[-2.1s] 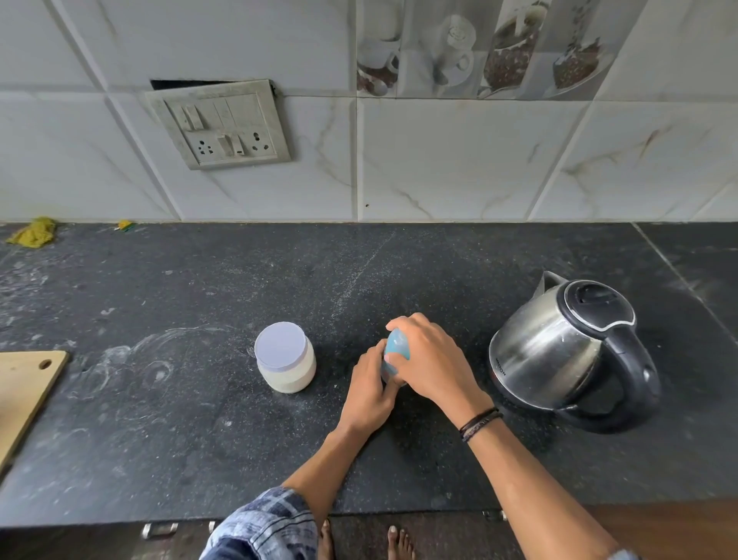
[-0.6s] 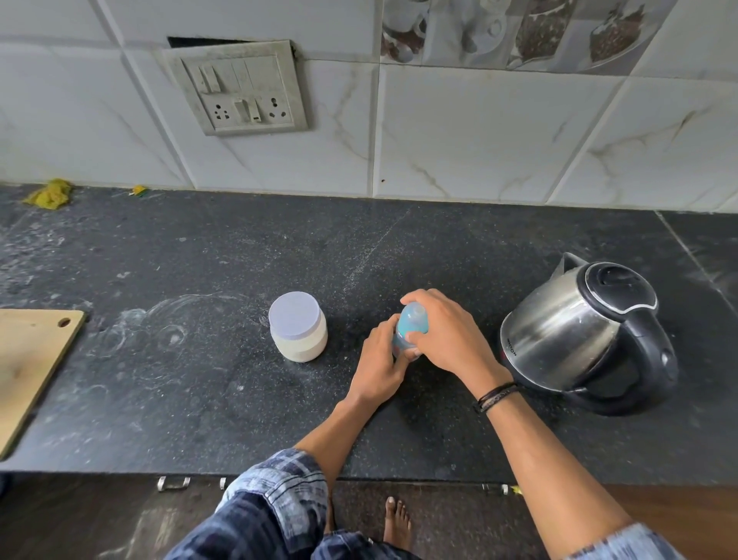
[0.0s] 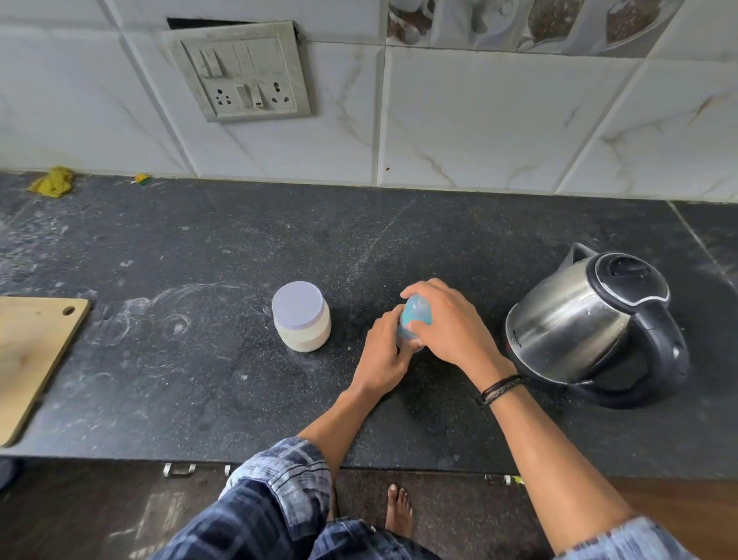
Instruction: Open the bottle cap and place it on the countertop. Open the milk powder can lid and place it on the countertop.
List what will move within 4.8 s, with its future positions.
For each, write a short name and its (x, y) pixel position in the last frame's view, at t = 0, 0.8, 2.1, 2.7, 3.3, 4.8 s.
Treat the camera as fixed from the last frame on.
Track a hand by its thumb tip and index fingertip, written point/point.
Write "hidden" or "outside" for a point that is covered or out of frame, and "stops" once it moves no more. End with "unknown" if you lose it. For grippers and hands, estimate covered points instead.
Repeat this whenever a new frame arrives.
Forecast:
clear and teal bottle cap: (416, 311) (416, 309) (427, 302) (461, 300) (455, 304) hidden
left hand: (420, 340)/(412, 310) (421, 338)/(409, 308) (423, 336)/(409, 307) (425, 338)/(411, 311) (423, 337)/(409, 307) (353, 347)/(313, 327)
right hand: (416, 322)/(405, 291) (411, 323)/(403, 287) (424, 317)/(410, 288) (454, 308)/(461, 277) (445, 315)/(455, 289) (403, 308)/(399, 287)

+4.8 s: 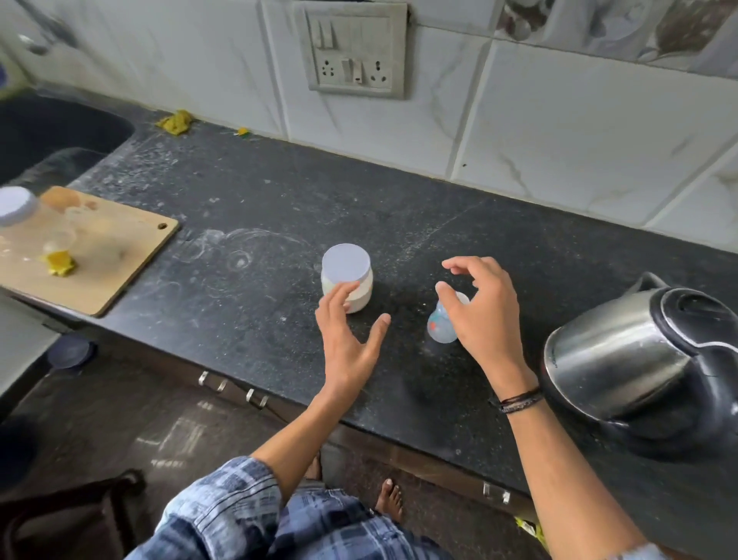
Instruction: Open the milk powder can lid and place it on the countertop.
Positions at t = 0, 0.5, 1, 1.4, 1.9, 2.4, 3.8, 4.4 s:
left hand: (385, 314)/(354, 285) (359, 303)/(312, 255) (362, 297)/(343, 252) stops
right hand: (442, 288)/(443, 268) (334, 275)/(358, 240) (323, 276)/(356, 239) (322, 279)/(353, 243) (322, 282)/(350, 248) (324, 283)/(349, 248) (333, 274)/(335, 220) (334, 275)/(338, 223)

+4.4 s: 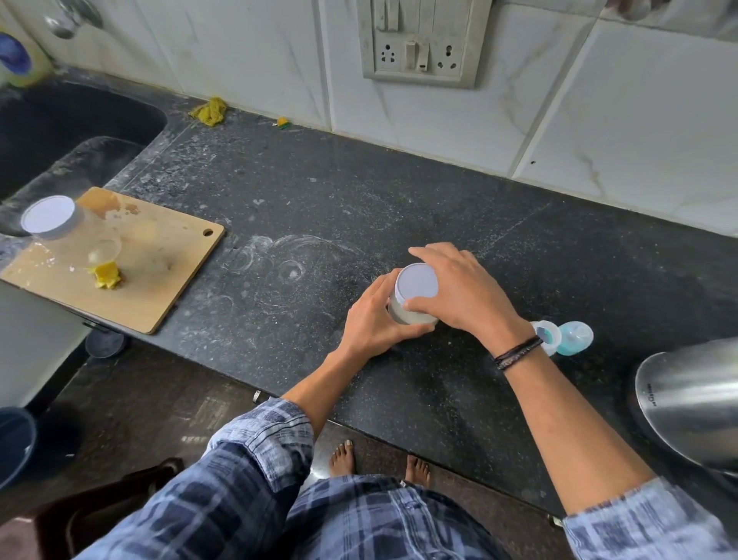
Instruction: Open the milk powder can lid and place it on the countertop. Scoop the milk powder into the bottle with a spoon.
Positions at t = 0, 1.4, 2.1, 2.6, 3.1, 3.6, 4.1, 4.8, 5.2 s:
round lavender jar lid: (417, 282) (416, 287) (417, 283) (416, 288) (414, 289) (417, 280) (455, 324) (451, 377) (450, 379)
right hand: (410, 301)/(412, 242) (422, 309)/(398, 257) (410, 303)/(405, 246) (419, 310)/(400, 257) (410, 307)/(400, 258) (412, 298)/(402, 251) (436, 347)/(453, 297) (438, 405)/(465, 374) (445, 329)/(450, 318)

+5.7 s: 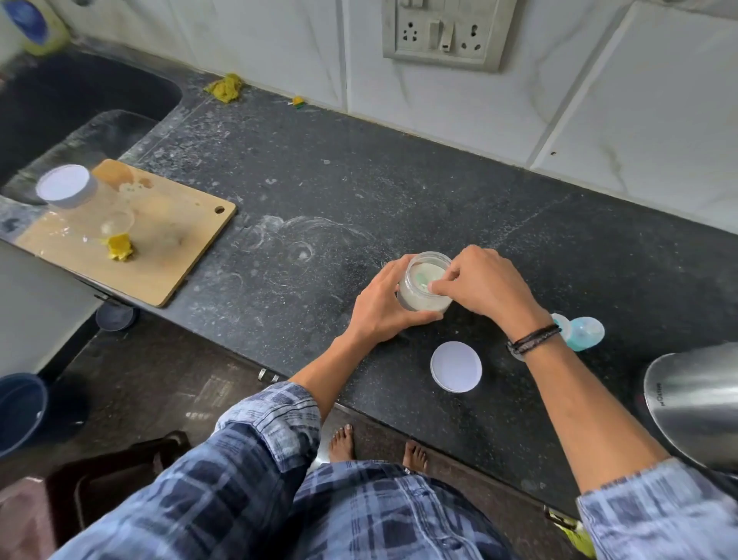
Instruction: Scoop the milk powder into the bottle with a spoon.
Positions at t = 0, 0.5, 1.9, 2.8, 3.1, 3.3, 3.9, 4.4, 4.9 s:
small mint green measuring spoon: (426, 283) (431, 274) (441, 270) (434, 283) (435, 279) (439, 279) (433, 276) (450, 270) (450, 278)
right hand: (435, 285)/(448, 294) (442, 255)/(444, 261) (453, 267)/(453, 269) (446, 276)/(439, 275) (447, 270)/(445, 269) (450, 266)/(448, 269) (446, 266)/(446, 268) (476, 265)/(473, 269) (476, 284)/(473, 289)

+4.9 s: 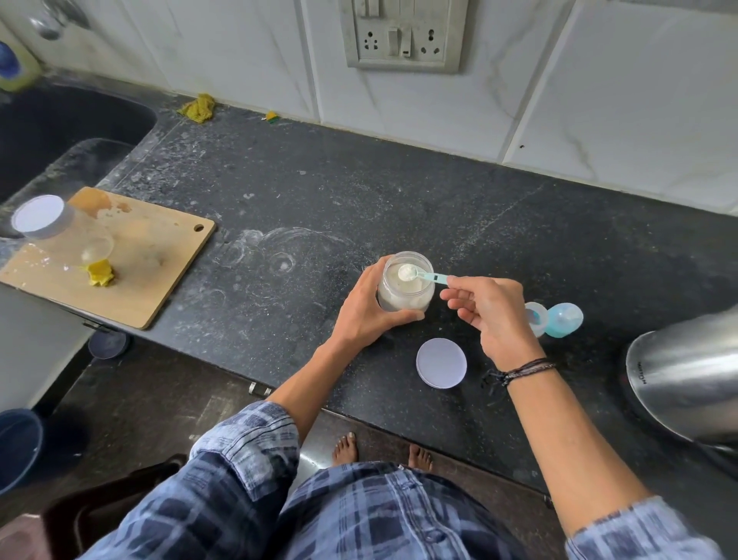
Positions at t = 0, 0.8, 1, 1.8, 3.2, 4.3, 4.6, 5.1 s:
small mint green measuring spoon: (426, 276) (509, 277) (547, 292) (571, 323) (550, 328) (551, 328) (550, 328) (572, 319)
left hand: (426, 313)/(403, 258) (465, 296)/(422, 232) (507, 316)/(475, 245) (532, 343)/(516, 291) (533, 341)/(523, 303) (532, 340)/(524, 302) (534, 341)/(523, 302) (533, 343)/(519, 290)
right hand: (450, 279)/(449, 285) (536, 292)/(525, 296) (578, 311)/(566, 311) (599, 341)/(595, 339) (572, 346)/(570, 351) (572, 349)/(573, 346) (573, 351)/(576, 347) (594, 345)/(599, 341)

